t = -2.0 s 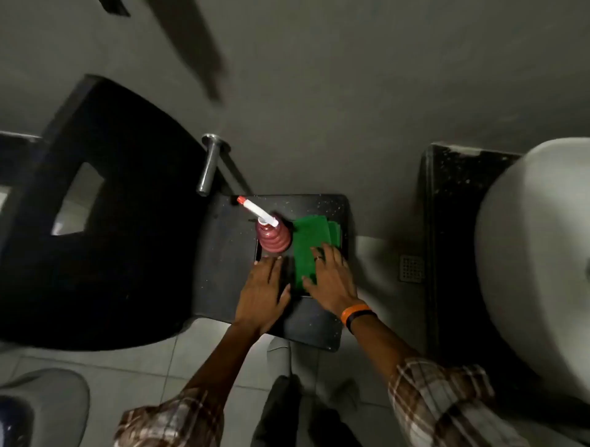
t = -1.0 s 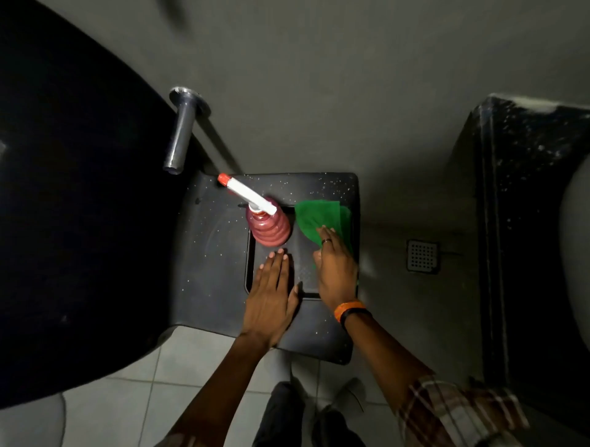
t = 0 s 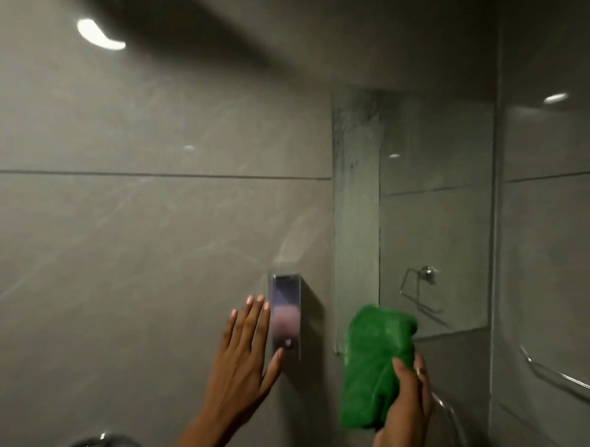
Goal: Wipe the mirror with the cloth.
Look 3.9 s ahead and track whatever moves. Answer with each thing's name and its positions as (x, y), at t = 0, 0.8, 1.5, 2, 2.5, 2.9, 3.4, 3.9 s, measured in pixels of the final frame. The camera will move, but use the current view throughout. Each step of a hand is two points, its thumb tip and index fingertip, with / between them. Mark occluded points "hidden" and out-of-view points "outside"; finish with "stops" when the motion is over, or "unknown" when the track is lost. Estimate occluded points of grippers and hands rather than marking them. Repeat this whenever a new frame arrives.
green cloth: (376, 366) (362, 134) (345, 151) (348, 106) (386, 116) (442, 118) (477, 131) (477, 193)
left hand: (282, 345)/(265, 307) (315, 157)/(302, 126) stops
right hand: (392, 361)/(395, 336) (344, 157)/(347, 129) (324, 159)/(334, 125) (330, 116)/(338, 81) (373, 122)/(382, 91) (432, 118)/(443, 93) (466, 128)/(484, 111) (468, 194)/(487, 178)

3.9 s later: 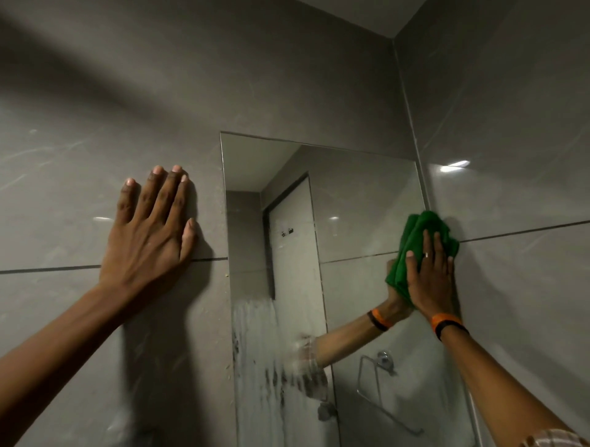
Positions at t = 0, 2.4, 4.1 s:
green cloth: (422, 255) (319, 338) outside
right hand: (412, 258)/(429, 237) (302, 330)/(330, 295) outside

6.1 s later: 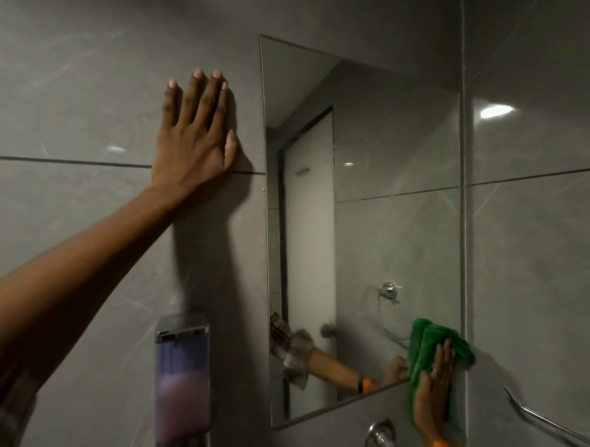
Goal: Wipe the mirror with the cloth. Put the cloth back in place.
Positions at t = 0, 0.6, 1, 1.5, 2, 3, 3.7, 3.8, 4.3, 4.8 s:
green cloth: (437, 361) (449, 310) (452, 187) (446, 130) (298, 71) (296, 348) outside outside outside outside
left hand: (237, 132)/(220, 78) (236, 127)/(219, 71) (235, 131)/(218, 77) (235, 132)/(218, 79) (233, 130)/(214, 77) (229, 133)/(210, 82) outside/(125, 373) outside outside unknown
right hand: (424, 371)/(436, 346) (447, 290)/(462, 276) (444, 164)/(462, 156) (437, 102)/(451, 90) (266, 78)/(262, 42) (268, 364)/(262, 331) outside outside outside outside

